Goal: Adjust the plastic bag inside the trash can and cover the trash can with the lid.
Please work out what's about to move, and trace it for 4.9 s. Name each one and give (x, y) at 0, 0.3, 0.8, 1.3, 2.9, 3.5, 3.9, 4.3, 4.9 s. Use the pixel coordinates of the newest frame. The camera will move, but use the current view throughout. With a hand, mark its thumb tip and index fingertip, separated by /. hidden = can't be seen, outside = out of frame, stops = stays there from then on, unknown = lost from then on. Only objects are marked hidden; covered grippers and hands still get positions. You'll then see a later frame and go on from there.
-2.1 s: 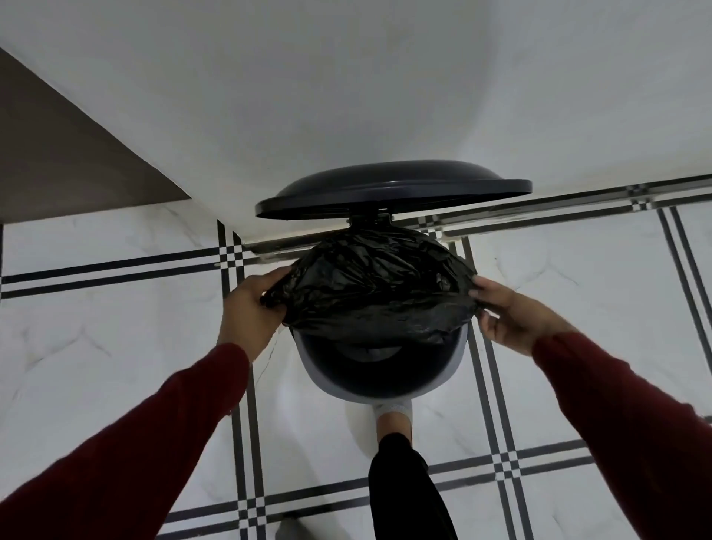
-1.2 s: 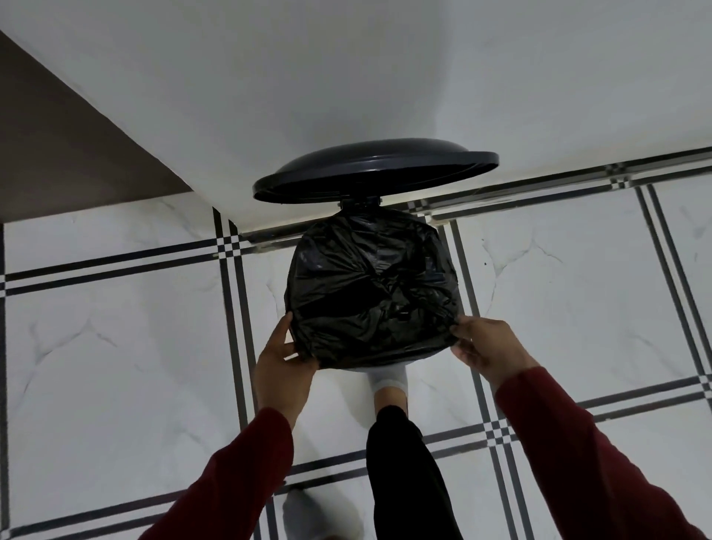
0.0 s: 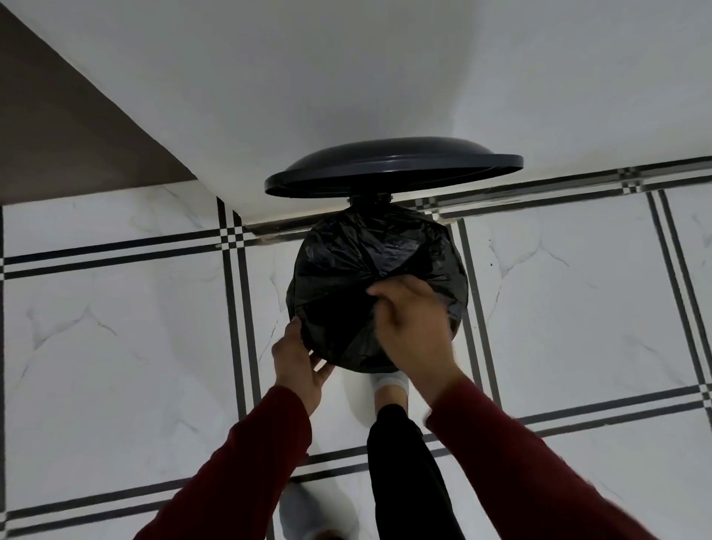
left hand: (300, 319)/(310, 318) (303, 326)/(313, 320) (302, 327)/(313, 320) (304, 328)/(315, 320) (306, 326)/(316, 319) (304, 324)/(315, 319) (294, 318)/(305, 324) (332, 262)/(324, 236) (310, 230)/(323, 244)
right hand: (389, 298)/(375, 285) (367, 293)/(369, 290) (361, 304)/(367, 302) (371, 296)/(369, 299) (360, 304)/(363, 305) (357, 303)/(362, 304) (373, 279)/(371, 271) (423, 233)/(418, 211) (446, 216)/(437, 242)

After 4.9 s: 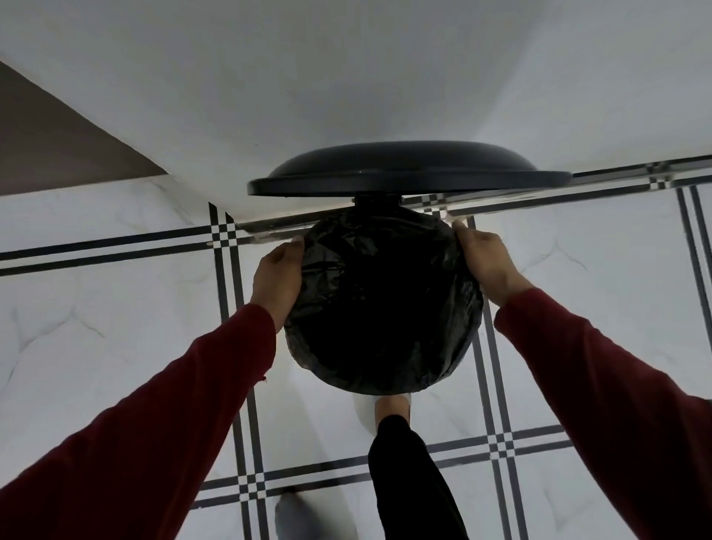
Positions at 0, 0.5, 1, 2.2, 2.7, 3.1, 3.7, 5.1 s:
left hand: (301, 237)/(316, 252) (292, 340)/(312, 337) (307, 350)/(324, 347) (298, 339)/(315, 339) (297, 354)/(302, 331) (291, 315)/(303, 323) (279, 322)/(300, 327) (297, 323)/(299, 335)
right hand: (456, 221)/(444, 249) (473, 313)/(472, 307) (475, 334)/(465, 326) (470, 318)/(467, 311) (474, 302)/(468, 304) (472, 306)/(470, 310) (467, 302)/(453, 309) (381, 321)/(384, 298)

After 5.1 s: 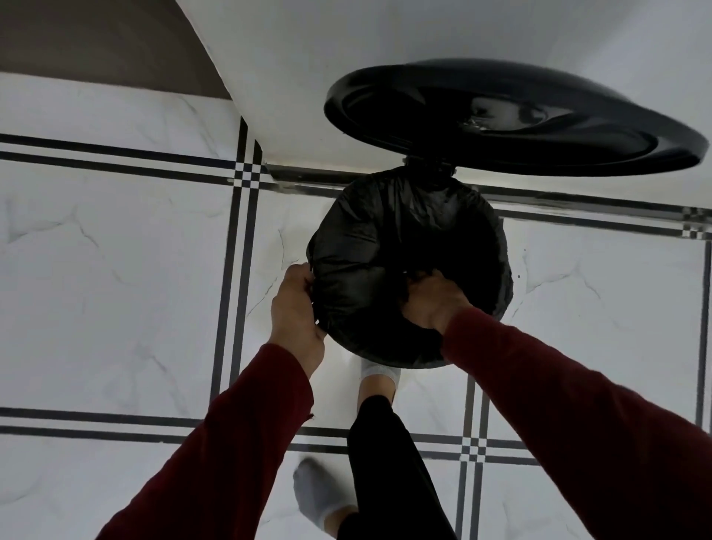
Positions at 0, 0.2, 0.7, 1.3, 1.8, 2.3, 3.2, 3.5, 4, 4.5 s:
left hand: (317, 273)/(318, 285) (318, 275)/(316, 290) (317, 274)/(325, 281) (321, 276)/(325, 282) (319, 273)/(325, 280) (312, 271)/(324, 280) (305, 279)/(302, 261) (304, 272)/(316, 265) (309, 260)/(327, 271) (311, 259)/(334, 276)
right hand: (396, 296)/(403, 275) (406, 295)/(411, 284) (365, 279)/(363, 284) (395, 241)/(396, 240) (379, 299)/(383, 305) (396, 305)/(406, 293) (505, 305)/(501, 319) (497, 317)/(512, 324) (514, 305)/(505, 305) (517, 284)/(480, 296)

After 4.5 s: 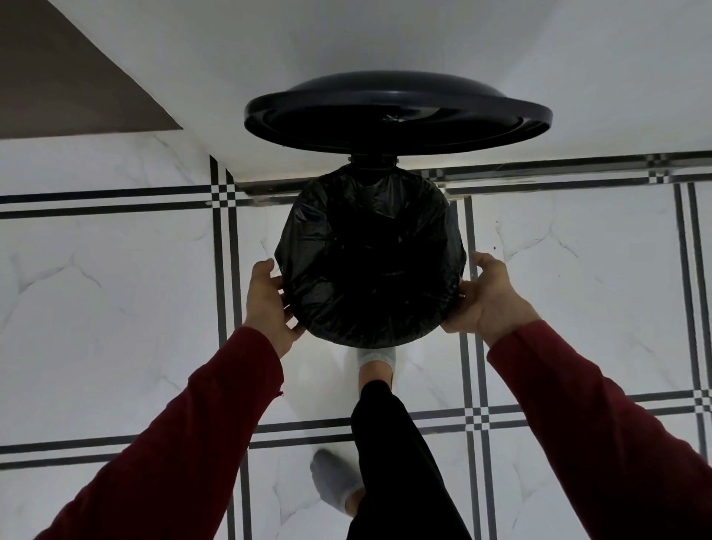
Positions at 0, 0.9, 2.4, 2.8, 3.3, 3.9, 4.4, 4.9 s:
left hand: (277, 262)/(302, 274) (263, 266)/(272, 277) (274, 182)/(285, 192) (279, 268)/(283, 263) (276, 273)/(292, 275) (281, 277)/(301, 284) (276, 284)/(301, 292) (254, 239)/(247, 239)
right hand: (468, 254)/(438, 271) (492, 268)/(474, 279) (437, 161)/(427, 183) (469, 258)/(460, 253) (468, 262)/(456, 270) (465, 266)/(443, 277) (466, 268)/(442, 280) (508, 236)/(502, 229)

